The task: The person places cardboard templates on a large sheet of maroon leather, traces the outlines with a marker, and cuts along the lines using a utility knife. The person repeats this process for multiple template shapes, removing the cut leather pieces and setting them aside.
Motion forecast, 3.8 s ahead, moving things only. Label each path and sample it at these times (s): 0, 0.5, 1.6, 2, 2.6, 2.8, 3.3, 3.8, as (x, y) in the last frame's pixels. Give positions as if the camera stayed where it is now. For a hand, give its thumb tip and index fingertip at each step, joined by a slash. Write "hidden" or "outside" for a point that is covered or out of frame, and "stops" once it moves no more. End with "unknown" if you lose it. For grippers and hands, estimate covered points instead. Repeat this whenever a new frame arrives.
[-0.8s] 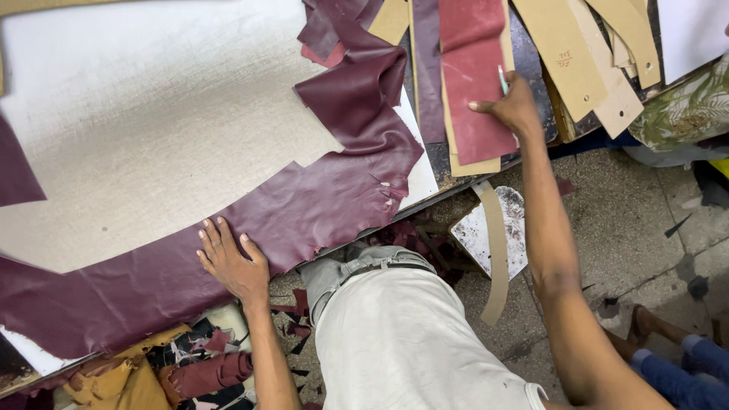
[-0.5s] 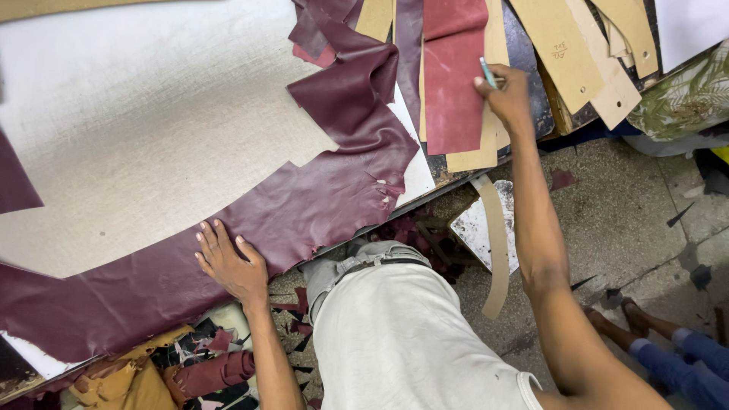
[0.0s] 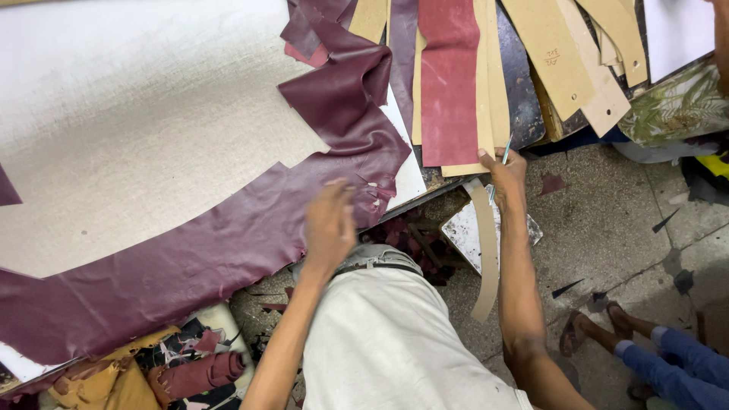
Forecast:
long rectangular cardboard template: (485, 74) (508, 55) (517, 97) (304, 139) (156, 264) (152, 266) (136, 277) (192, 262)
left hand: (343, 213)/(347, 194) (443, 176)/(437, 129) (366, 187)/(359, 151) (98, 306)/(59, 292) (57, 347)/(32, 333) (66, 346)/(36, 336) (89, 340)/(32, 348) (75, 348)/(20, 354)
right hand: (477, 151)/(483, 148) (576, 146)/(571, 143) (540, 193)/(539, 195) (448, 172)/(449, 171) (327, 160)/(331, 155) (351, 169)/(356, 159) (310, 273)/(312, 264) (370, 217)/(368, 210)

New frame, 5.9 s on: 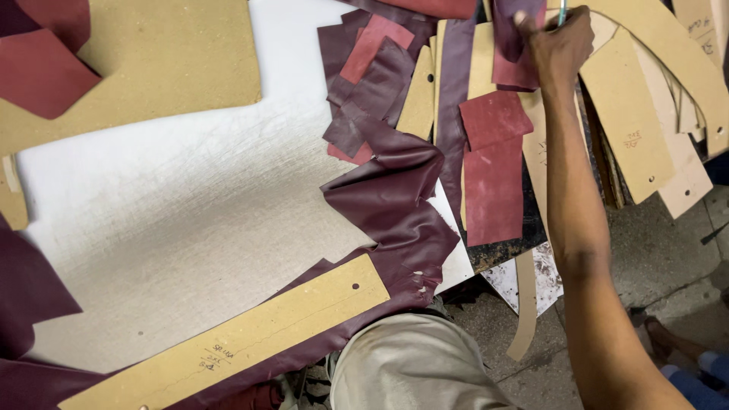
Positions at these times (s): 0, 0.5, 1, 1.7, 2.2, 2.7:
long rectangular cardboard template: hidden (237, 343) (239, 332) (276, 298) (223, 360) (190, 379)
bunch of maroon and red cut leather pieces: (517, 43) (486, 4) hidden hidden hidden hidden
right hand: (531, 7)/(560, 20) outside unknown

